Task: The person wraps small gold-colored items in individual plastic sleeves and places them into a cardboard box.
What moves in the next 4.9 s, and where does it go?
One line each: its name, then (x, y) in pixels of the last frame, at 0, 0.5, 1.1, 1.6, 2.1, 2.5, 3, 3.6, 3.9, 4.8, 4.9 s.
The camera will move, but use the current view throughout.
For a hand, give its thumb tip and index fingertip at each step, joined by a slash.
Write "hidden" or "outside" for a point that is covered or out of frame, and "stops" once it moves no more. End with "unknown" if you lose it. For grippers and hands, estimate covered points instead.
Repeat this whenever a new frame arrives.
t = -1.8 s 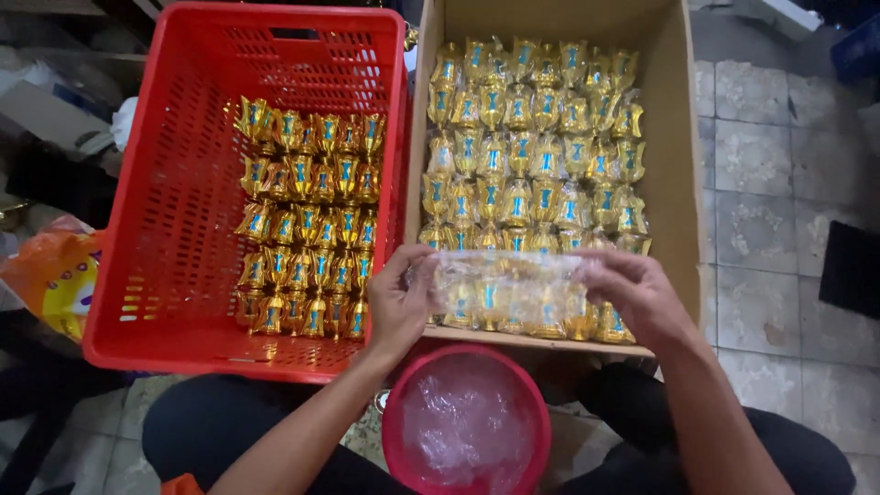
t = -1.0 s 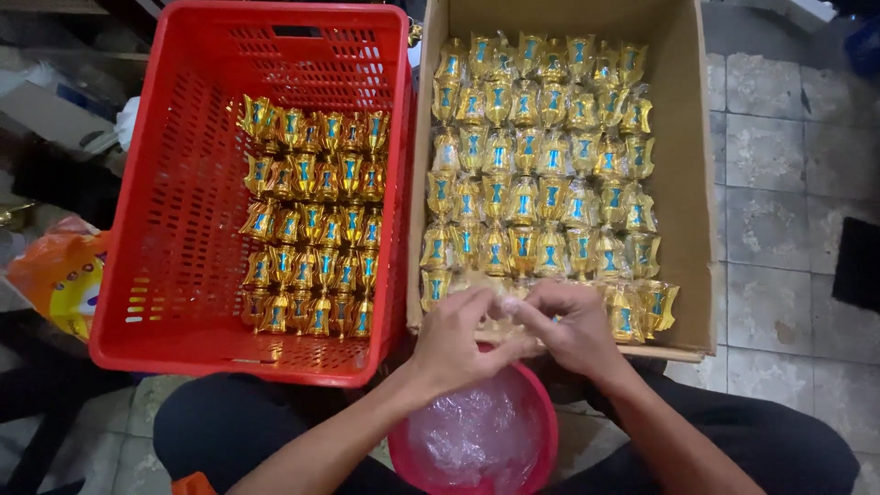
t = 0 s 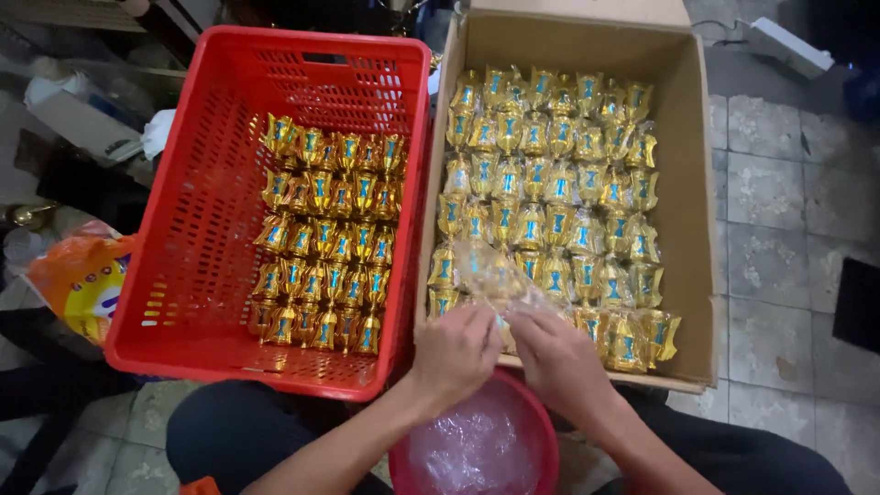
clear plastic sleeve: (492, 282) (505, 271) (496, 258) (498, 266) (489, 265) (475, 276) (478, 269) (488, 265) (479, 259) stops
left hand: (493, 327)/(491, 325) (427, 257)/(419, 231) (415, 240)/(421, 243) (417, 241)/(428, 252) (406, 237)/(415, 254) (403, 239)/(413, 243) (403, 235)/(409, 245) (411, 248)/(411, 247) (380, 229)/(385, 241) stops
right hand: (517, 341)/(506, 315) (533, 328)/(537, 271) (561, 309)/(562, 272) (538, 305)/(548, 264) (554, 290)/(544, 275) (525, 331)/(530, 249) (555, 278)/(541, 258) (561, 307)/(559, 242) (538, 310)/(542, 247) (546, 303)/(541, 238) (553, 284)/(542, 250)

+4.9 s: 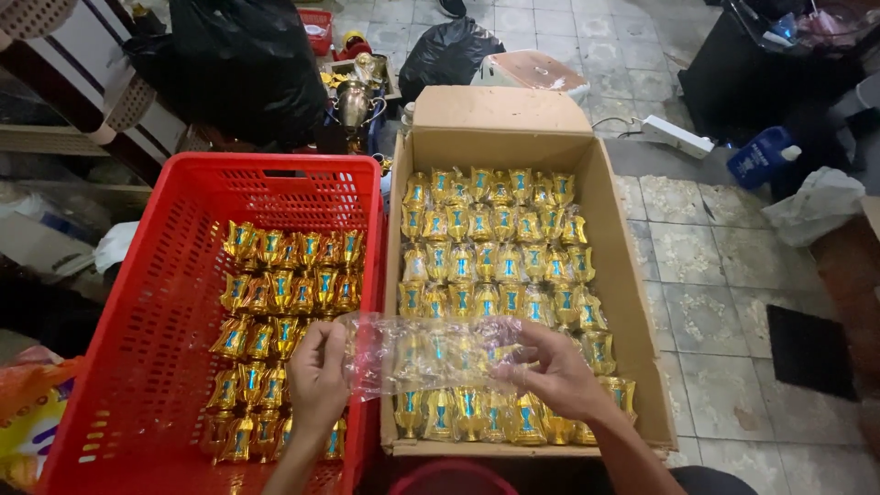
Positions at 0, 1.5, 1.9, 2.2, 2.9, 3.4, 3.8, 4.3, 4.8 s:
clear plastic sleeve: (433, 355) (432, 359) (431, 365) (432, 357) (471, 371) (466, 403) (459, 421) (453, 422) (453, 425)
left hand: (337, 332)/(350, 344) (337, 332)/(355, 335) (345, 332)/(362, 343) (339, 332)/(363, 340) (412, 376)/(422, 391) (457, 426)/(433, 349) (445, 410)/(444, 350) (450, 414)/(449, 357) (469, 464)/(465, 386)
right hand: (502, 368)/(489, 336) (507, 378)/(488, 337) (491, 401)/(489, 346) (521, 353)/(499, 312) (543, 353)/(537, 351) (510, 396)/(499, 397) (495, 435)/(456, 419) (488, 427)/(477, 425) (487, 415)/(484, 415)

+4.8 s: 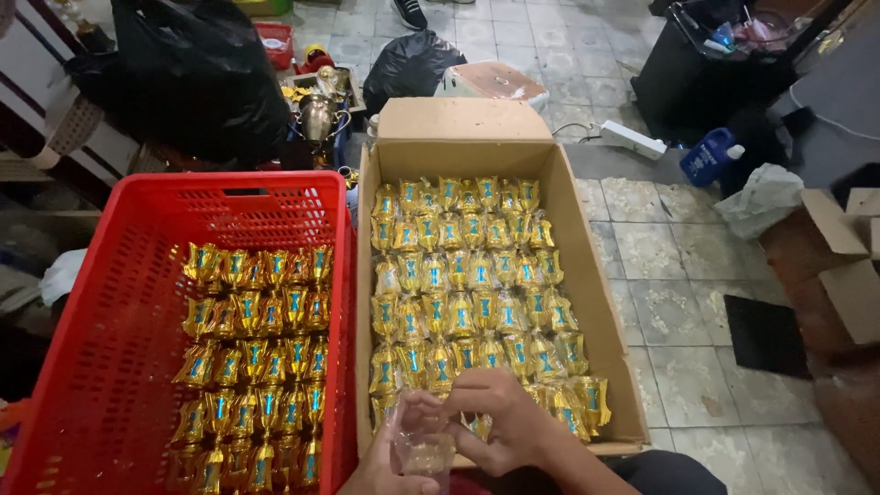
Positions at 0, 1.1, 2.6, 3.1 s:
clear plastic sleeve: (424, 443) (416, 441) (426, 419) (371, 407)
left hand: (441, 482)/(435, 401) (435, 464)/(437, 386) (422, 409)/(440, 404) (395, 420)/(346, 362)
right hand: (456, 430)/(453, 431) (466, 436)/(454, 437) (459, 434)/(457, 432) (512, 371)/(498, 341)

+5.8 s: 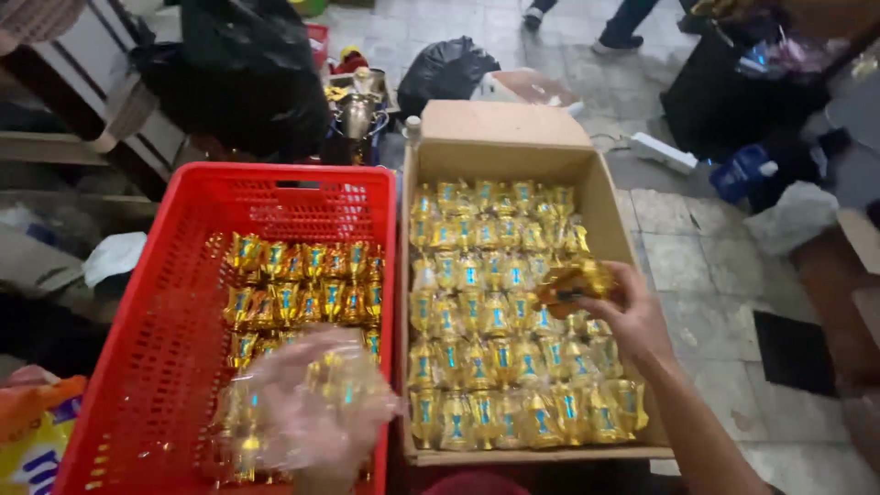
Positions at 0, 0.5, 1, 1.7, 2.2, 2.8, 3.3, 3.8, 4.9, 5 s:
clear plastic sleeve: (309, 406) (496, 392) (477, 381) (476, 384) (482, 391) (489, 436) (490, 436) (482, 433) (499, 393) (498, 393)
small gold trophy cup: (575, 286) (597, 313) (545, 352) (535, 361) (523, 355) (520, 379) (494, 383) (484, 386) (502, 384) (498, 390)
left hand: outside/(338, 462) (517, 409)/(488, 357) (501, 386)/(468, 350) (518, 391)/(472, 355) (513, 388)/(478, 354) (520, 406)/(489, 341) (493, 383)/(486, 345) (477, 379)/(473, 350) (471, 368)/(474, 367) (475, 370)/(475, 368)
right hand: (581, 305)/(598, 269) (623, 349)/(616, 278) (559, 382)/(555, 313) (552, 385)/(543, 325) (527, 382)/(528, 325) (531, 400)/(510, 346) (536, 390)/(518, 360) (517, 384)/(522, 384) (552, 375)/(551, 374) (549, 375)/(549, 375)

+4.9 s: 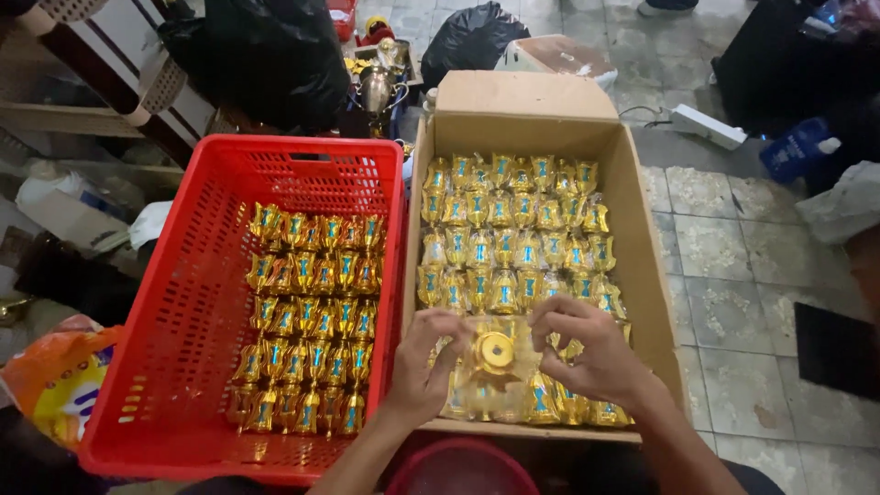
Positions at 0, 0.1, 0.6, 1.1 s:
clear plastic sleeve: (490, 368) (489, 368) (492, 374) (455, 327)
small gold trophy cup: (494, 360) (489, 365) (504, 387) (458, 370)
left hand: (462, 342)/(466, 341) (466, 343)/(466, 342) (492, 428)/(473, 332) (473, 384)/(446, 356)
right hand: (547, 355)/(545, 354) (545, 355)/(544, 355) (531, 383)/(526, 381) (504, 406)/(481, 358)

